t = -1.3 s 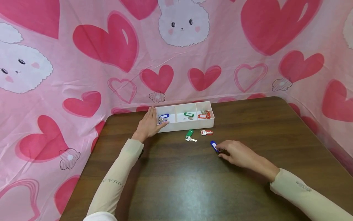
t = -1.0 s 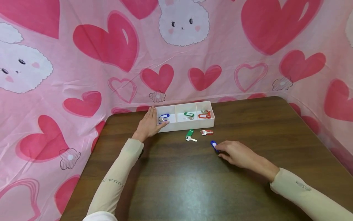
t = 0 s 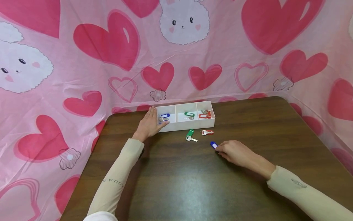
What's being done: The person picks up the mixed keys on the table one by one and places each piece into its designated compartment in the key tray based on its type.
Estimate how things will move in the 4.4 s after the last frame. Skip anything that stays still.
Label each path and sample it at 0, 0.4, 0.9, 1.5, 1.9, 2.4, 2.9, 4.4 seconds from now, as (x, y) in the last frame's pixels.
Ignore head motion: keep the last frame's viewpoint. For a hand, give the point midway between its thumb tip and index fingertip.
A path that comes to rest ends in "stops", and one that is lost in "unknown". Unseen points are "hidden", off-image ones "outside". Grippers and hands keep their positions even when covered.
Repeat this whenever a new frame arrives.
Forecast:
key with blue tag: (214, 145) (214, 147) (214, 147) (215, 147) (215, 146) (215, 147) (212, 144) (202, 134)
right hand: (219, 155) (220, 156) (222, 157) (220, 156) (219, 150) (217, 145) (213, 141) (203, 132)

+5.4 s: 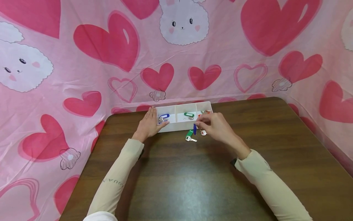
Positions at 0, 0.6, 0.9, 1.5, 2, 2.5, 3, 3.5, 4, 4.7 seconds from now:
key with blue tag: (195, 128) (192, 124) (190, 122) (185, 119) (182, 113) (179, 110) (177, 109) (173, 109) (168, 109) (166, 109)
right hand: (196, 125) (192, 120) (191, 118) (185, 114) (181, 108) (178, 105) (176, 104) (171, 103) (166, 103) (164, 103)

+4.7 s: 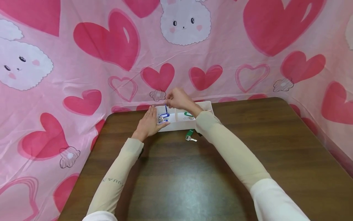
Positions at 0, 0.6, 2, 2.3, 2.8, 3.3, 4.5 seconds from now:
key with blue tag: (166, 109) (164, 109) (165, 113) (166, 117) (168, 121) stops
right hand: (165, 103) (163, 103) (163, 106) (162, 106) (162, 105) (162, 105) (168, 112)

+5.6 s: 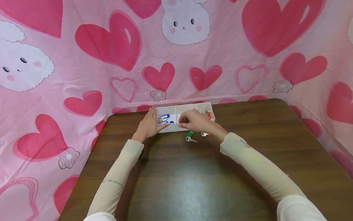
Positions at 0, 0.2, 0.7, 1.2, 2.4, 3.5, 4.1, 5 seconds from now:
right hand: (178, 126) (180, 129) (183, 135) (184, 139) (189, 144) (187, 142) (185, 140) (185, 135)

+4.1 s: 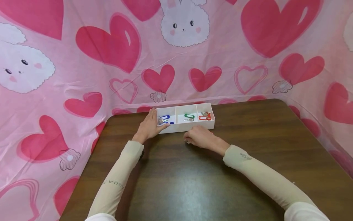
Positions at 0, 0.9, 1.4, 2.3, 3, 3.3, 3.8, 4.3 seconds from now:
key with green tag: (188, 141) (187, 140) (187, 138) (188, 128) (187, 121) (187, 119) (186, 116) (185, 113)
right hand: (185, 141) (186, 136) (186, 134) (188, 125) (188, 116) (187, 114) (188, 112) (185, 107)

